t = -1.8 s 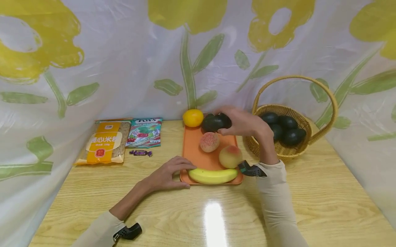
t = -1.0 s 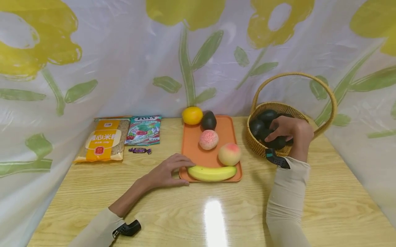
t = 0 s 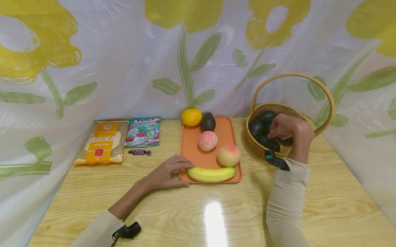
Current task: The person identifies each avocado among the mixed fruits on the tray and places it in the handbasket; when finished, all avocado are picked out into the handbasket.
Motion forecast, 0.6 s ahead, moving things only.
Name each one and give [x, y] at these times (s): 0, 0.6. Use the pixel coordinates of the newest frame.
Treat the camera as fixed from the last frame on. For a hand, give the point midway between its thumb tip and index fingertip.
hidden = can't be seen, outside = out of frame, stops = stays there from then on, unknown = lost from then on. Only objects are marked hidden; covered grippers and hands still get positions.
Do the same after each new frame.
right hand: [264, 137] [237, 114]

